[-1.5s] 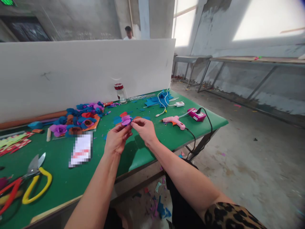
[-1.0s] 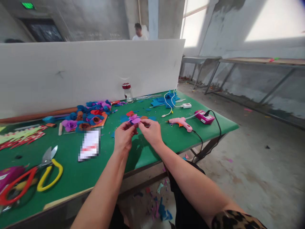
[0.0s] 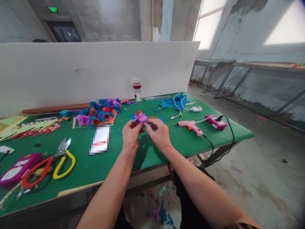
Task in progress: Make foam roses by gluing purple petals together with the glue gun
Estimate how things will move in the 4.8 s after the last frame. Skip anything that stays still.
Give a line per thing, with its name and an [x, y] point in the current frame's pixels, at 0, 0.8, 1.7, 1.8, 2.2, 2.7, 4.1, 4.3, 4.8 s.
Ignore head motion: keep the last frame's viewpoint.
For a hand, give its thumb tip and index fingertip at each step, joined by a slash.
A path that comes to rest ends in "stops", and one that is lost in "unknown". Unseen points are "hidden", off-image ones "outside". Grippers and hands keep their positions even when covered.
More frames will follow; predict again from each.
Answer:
purple foam rose on a wire stem: [141, 118] [143, 113] [139, 115] [141, 119] [139, 120] [132, 119] [138, 121] stops
pink hot glue gun: [191, 125] [191, 125] [188, 122] [189, 123] [189, 122] [169, 121] [156, 125] stops
left hand: [145, 122]/[140, 123] [145, 122]/[143, 120] [143, 123]/[140, 120] [144, 125]/[142, 122] [142, 127]/[141, 126] [137, 125]/[135, 123] [143, 127]/[142, 125] stops
right hand: [146, 125]/[144, 122] [145, 126]/[145, 129] [189, 120]/[190, 120] [193, 124]/[195, 127] [193, 126]/[194, 130] [173, 129]/[169, 126] [156, 133]/[154, 124] stops

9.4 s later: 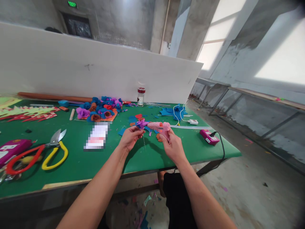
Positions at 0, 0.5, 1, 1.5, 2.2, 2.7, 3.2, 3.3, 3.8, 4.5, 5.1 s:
pink hot glue gun: [163, 128] [165, 128] [168, 127] [183, 128] [183, 135] stops
right hand: [162, 135]/[161, 125] [163, 134]/[162, 133] [167, 131]/[165, 130] [183, 131]/[183, 135] [153, 126]/[150, 124] [147, 129]/[144, 124] [148, 131]/[144, 126] [148, 132]/[144, 127] [153, 126]/[150, 129] [146, 131]/[147, 129] [149, 133]/[148, 129]

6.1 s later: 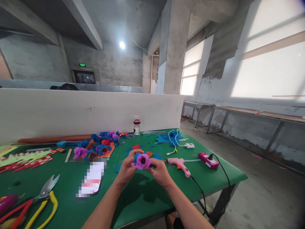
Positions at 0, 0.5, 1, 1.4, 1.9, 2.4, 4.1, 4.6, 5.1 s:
purple foam rose on a wire stem: [142, 161] [146, 170] [143, 173] [145, 171] [147, 168] [148, 171] outside outside outside
scissors with red and yellow handles: [38, 200] [38, 200] [38, 200] [38, 200] [38, 200] [45, 204] outside outside outside
left hand: [144, 163]/[146, 162] [137, 155]/[141, 159] [142, 163]/[142, 169] [142, 160]/[144, 161] [137, 160]/[138, 160] [41, 203]/[38, 209] outside outside outside
right hand: [144, 166]/[142, 168] [149, 167]/[144, 167] [147, 172]/[141, 171] [148, 172]/[142, 171] [147, 169]/[144, 171] [148, 176]/[145, 179] outside outside outside

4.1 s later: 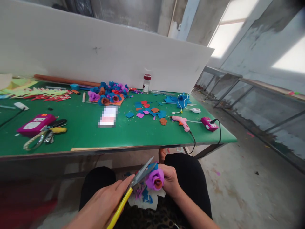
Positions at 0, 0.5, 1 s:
left hand: [129, 203]/[141, 174] [131, 201]/[145, 176] [132, 198]/[145, 176]

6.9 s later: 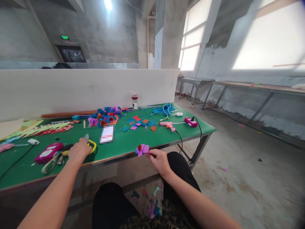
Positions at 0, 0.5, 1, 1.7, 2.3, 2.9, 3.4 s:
purple foam rose on a wire stem: [142, 149] [132, 135] [134, 139] [141, 139] [139, 142] stops
scissors with red and yellow handles: [88, 144] [101, 153] [116, 163] [124, 158] [128, 161] [128, 159] [128, 158]
right hand: [147, 154]/[144, 154] [136, 137]/[132, 137] [132, 139]/[130, 140] [138, 139]/[136, 140] [136, 142]/[134, 142] stops

